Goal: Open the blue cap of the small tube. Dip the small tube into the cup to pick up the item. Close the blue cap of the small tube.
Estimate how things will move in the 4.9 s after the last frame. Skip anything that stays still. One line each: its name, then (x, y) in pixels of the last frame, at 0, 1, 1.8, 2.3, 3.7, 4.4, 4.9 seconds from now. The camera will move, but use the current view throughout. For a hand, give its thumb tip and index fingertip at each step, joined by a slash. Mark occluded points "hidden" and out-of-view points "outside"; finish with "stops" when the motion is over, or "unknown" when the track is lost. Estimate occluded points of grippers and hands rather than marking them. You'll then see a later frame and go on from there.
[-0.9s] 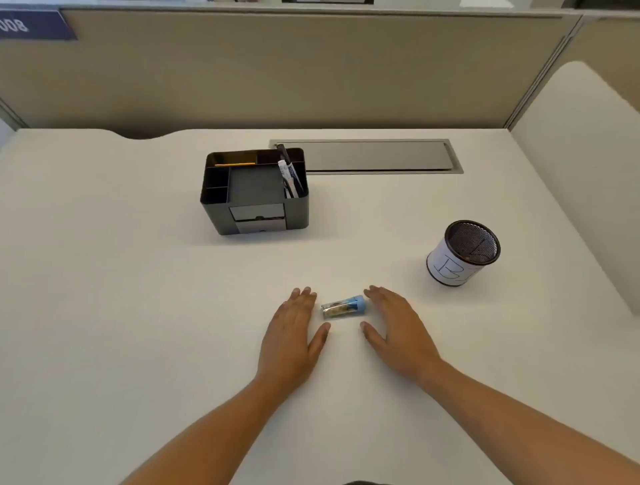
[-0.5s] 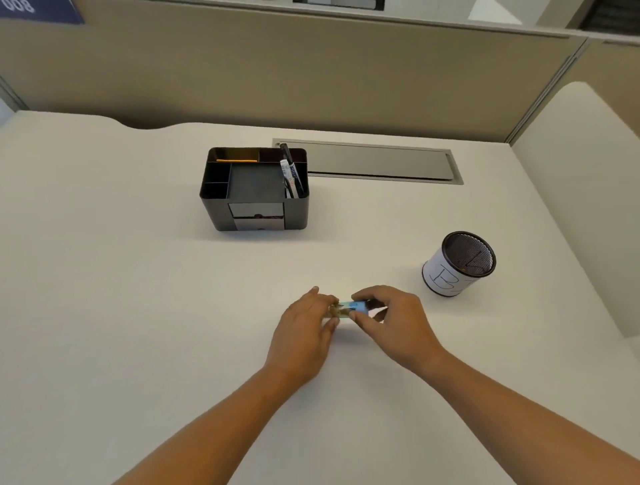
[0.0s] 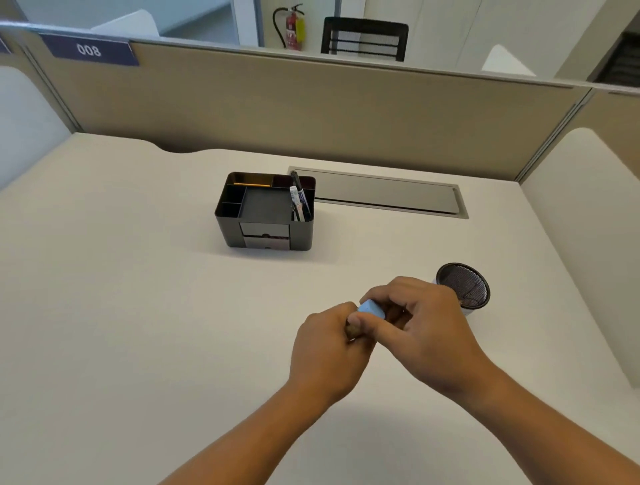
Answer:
small clear tube: (341, 322) (368, 300) (451, 270) (458, 281) (346, 333) stops
blue tube cap: (371, 310) (406, 332) (405, 364) (406, 366) (379, 333) (376, 326) (374, 330)
left hand: (370, 323)/(357, 339) (385, 303)/(361, 320) (448, 273)/(445, 261) (465, 283)/(462, 273) (341, 342)/(349, 320) (345, 336)/(352, 314) (345, 339)/(353, 318)
right hand: (352, 316)/(360, 312) (401, 334)/(401, 326) (396, 367)/(399, 362) (396, 366)/(398, 359) (373, 346)/(371, 321) (371, 339)/(368, 314) (368, 340)/(366, 319)

